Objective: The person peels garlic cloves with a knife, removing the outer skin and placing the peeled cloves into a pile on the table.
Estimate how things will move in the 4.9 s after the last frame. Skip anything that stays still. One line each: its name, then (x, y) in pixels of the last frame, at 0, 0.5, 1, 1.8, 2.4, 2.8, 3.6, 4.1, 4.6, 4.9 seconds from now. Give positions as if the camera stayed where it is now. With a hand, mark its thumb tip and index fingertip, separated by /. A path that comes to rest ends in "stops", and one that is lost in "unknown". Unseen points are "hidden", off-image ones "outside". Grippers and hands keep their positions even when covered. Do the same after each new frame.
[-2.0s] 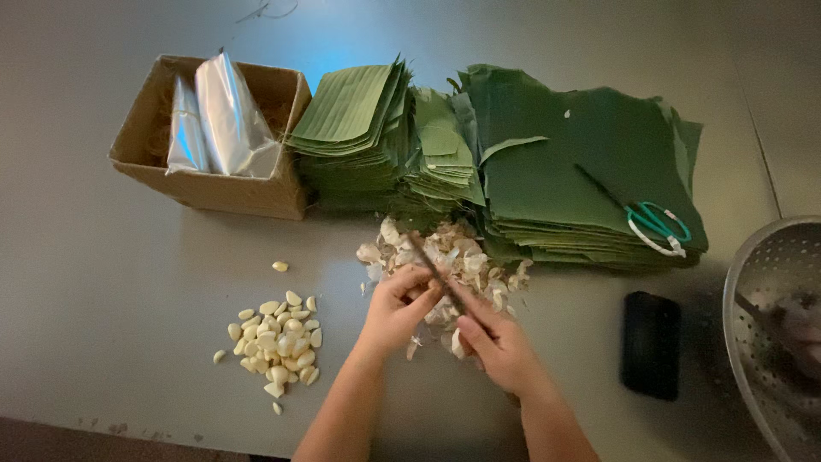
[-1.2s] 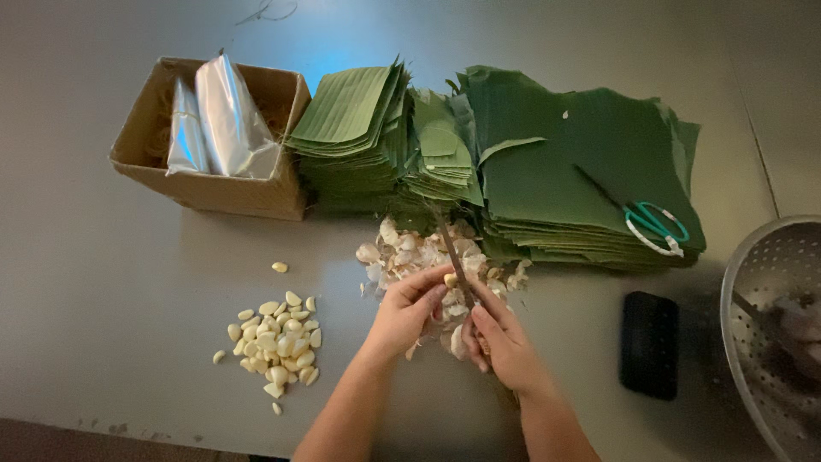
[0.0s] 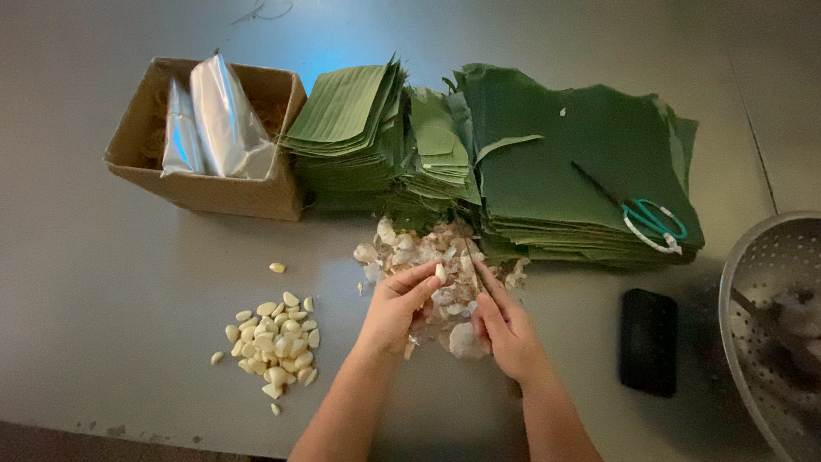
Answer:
kitchen knife: (484, 287) (470, 278) (477, 283) (466, 290) (450, 292) (462, 287) stops
plump garlic clove: hidden hidden hidden (422, 277) (437, 280) (447, 282) (434, 281) (438, 278) (441, 283) (434, 276)
left hand: (436, 280)/(442, 266) (288, 329)/(283, 315) (288, 346)/(261, 325) (422, 285)/(435, 274) (443, 291)/(437, 281) (449, 294)/(446, 276) (438, 291)/(435, 274) (437, 287)/(430, 265) (441, 295)/(437, 282) (434, 291)/(430, 273)
right hand: (481, 298)/(478, 265) (474, 296)/(467, 268) (479, 297)/(469, 267) (473, 302)/(464, 277) (454, 318)/(457, 279) (476, 309)/(454, 280) (469, 305)/(460, 273) (463, 303)/(465, 269) stops

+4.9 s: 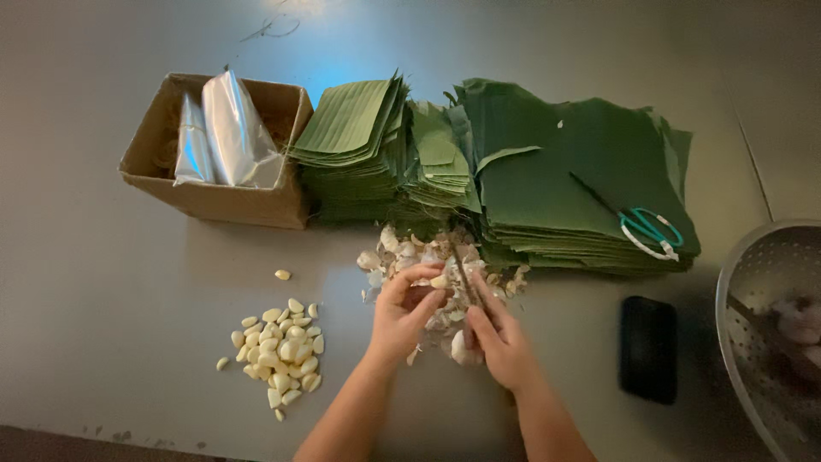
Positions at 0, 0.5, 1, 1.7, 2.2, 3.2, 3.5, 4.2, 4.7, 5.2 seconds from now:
kitchen knife: (470, 293) (447, 300) (479, 298) (446, 304) (445, 306) (444, 303) (469, 306) (460, 301) stops
plump garlic clove: (439, 281) (428, 303) (445, 293) (445, 288) (441, 286) (440, 291) (439, 292) (441, 282) (445, 287) (435, 289)
left hand: (439, 296)/(435, 278) (443, 298)/(441, 280) (445, 300)/(448, 277) (435, 295)/(442, 279) (437, 295)/(441, 281) (439, 302)/(440, 292) (433, 294)/(439, 275) (438, 294)/(433, 284) (441, 295)/(436, 291) (431, 289)/(421, 290)
right hand: (474, 310)/(475, 274) (454, 326)/(456, 283) (477, 307)/(470, 275) (459, 334)/(459, 279) (453, 332)/(453, 286) (456, 333)/(455, 289) (478, 313)/(451, 295) (464, 321)/(460, 286) (465, 318)/(454, 291) (471, 310)/(455, 293)

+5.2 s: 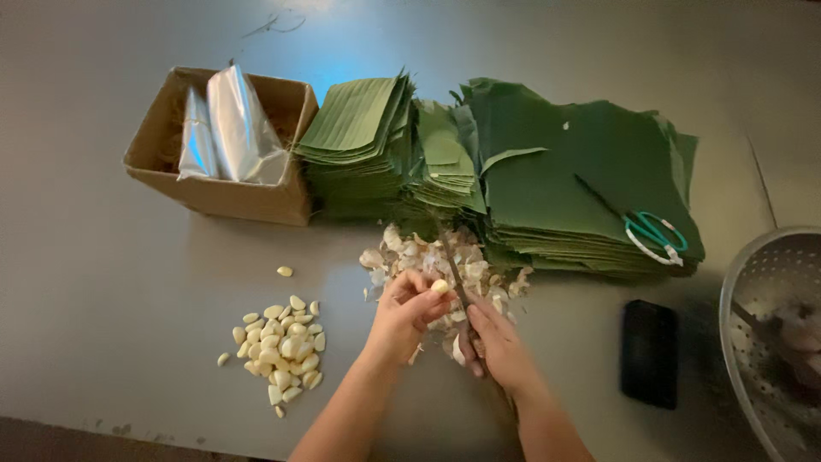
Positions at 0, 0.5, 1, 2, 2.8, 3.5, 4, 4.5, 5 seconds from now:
kitchen knife: (464, 302) (467, 305) (469, 306) (485, 300) (491, 301) (502, 304) (500, 284) (515, 272) (520, 274)
plump garlic clove: (439, 287) (445, 282) (448, 285) (446, 301) (362, 298) (275, 294) stops
yellowish peeled garlic clove: (285, 271) (285, 271) (285, 271) (285, 271) (285, 271) (285, 271) (285, 271) (285, 271) (299, 301)
garlic bulb: hidden hidden hidden hidden (443, 310) (461, 305) (474, 301) (483, 294) (487, 296)
left hand: (435, 288)/(425, 289) (437, 288)/(444, 270) (441, 293)/(446, 276) (437, 300)/(445, 274) (292, 351)/(288, 326) (457, 323)/(447, 292) (480, 322)/(471, 286) (253, 279)/(236, 249) (289, 296)/(296, 288)
right hand: (475, 309)/(458, 293) (469, 316)/(461, 282) (474, 319)/(461, 287) (482, 312)/(476, 275) (498, 298)/(481, 269) (491, 302)/(484, 276) (487, 308)/(489, 276) (500, 296)/(502, 270) (504, 293)/(502, 268)

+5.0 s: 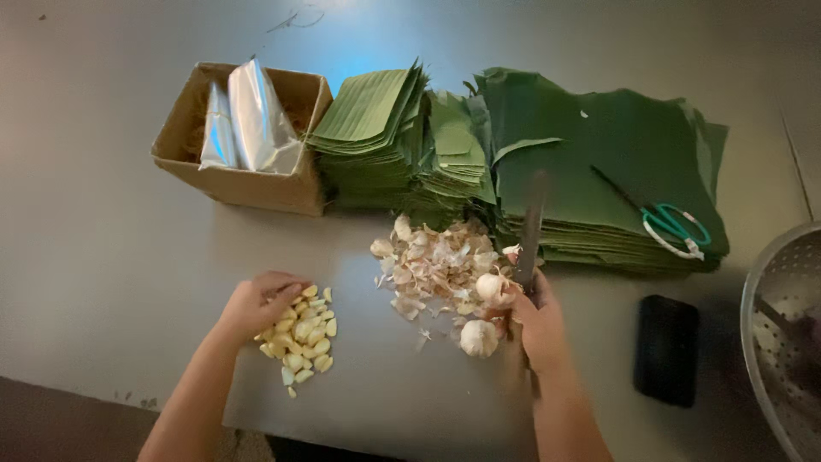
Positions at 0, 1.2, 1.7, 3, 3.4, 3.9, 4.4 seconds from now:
kitchen knife: (527, 267) (504, 287) (513, 285) (510, 279) (518, 272) (495, 276) (503, 284)
garlic bulb: (494, 289) (483, 298) (486, 295) (481, 296) (505, 308) (480, 309) (479, 312)
left hand: (301, 287)/(308, 279) (472, 306)/(477, 298) (445, 272)/(457, 266) (466, 304)/(456, 311) (439, 287)/(433, 293) (484, 307)/(483, 295) (480, 298)/(478, 293)
right hand: (511, 285)/(510, 261) (484, 306)/(498, 269) (491, 294)/(505, 268) (487, 299)/(502, 261) (523, 301)/(498, 275) (491, 297)/(494, 282) (491, 298)/(489, 284)

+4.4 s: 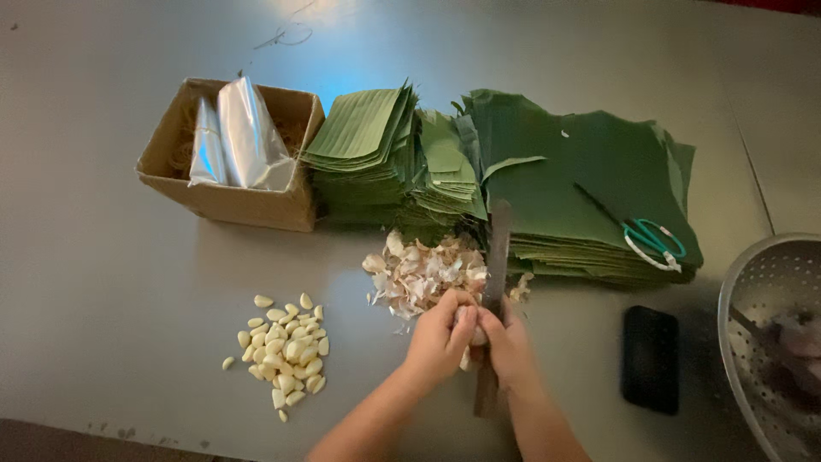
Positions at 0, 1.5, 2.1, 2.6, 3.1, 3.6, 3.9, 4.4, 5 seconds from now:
kitchen knife: (493, 295) (510, 296) (507, 301) (511, 300) (500, 288) (468, 298) (499, 297) (503, 311) (498, 308)
garlic bulb: (471, 323) (476, 307) (477, 313) (489, 321) (496, 328) (474, 327) (460, 325) stops
unpeeled garlic clove: hidden hidden hidden hidden (452, 311) (426, 281) (445, 291) (472, 299) (466, 297)
left hand: (472, 310)/(470, 305) (428, 279)/(423, 266) (468, 324)/(472, 301) (473, 338)/(479, 311) (449, 321)/(457, 304) (435, 286)/(424, 266) (447, 297)/(445, 277) (463, 308)/(472, 285) (459, 310)/(460, 288)
right hand: (481, 310)/(478, 296) (487, 311)/(502, 280) (478, 312)/(497, 281) (478, 320)/(501, 283) (507, 316)/(493, 340) (454, 327)/(477, 283) (476, 305)/(493, 279) (481, 313)/(484, 288) (469, 316)/(486, 276)

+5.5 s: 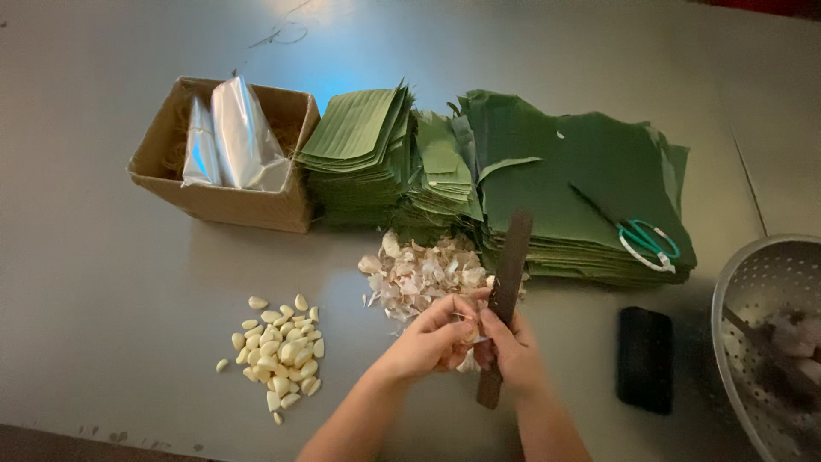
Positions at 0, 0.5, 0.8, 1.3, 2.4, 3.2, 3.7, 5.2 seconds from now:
kitchen knife: (503, 303) (498, 301) (504, 302) (462, 305) (473, 304) (463, 306) (453, 309) (483, 306)
unpeeled garlic clove: (470, 326) (472, 322) (463, 316) (447, 297) (445, 286) (445, 292) hidden (439, 285)
left hand: (467, 324)/(465, 325) (478, 326)/(486, 311) (473, 323)/(470, 312) (453, 306)/(445, 297) (444, 295)/(453, 277) (448, 299)/(447, 285) (443, 306)/(445, 292) (440, 296)/(442, 275)
right hand: (489, 312)/(478, 300) (484, 312)/(482, 282) (482, 312)/(487, 279) (471, 326)/(454, 304) (482, 317)/(466, 295) (466, 322)/(464, 290) (459, 330)/(461, 289) (485, 308)/(464, 309)

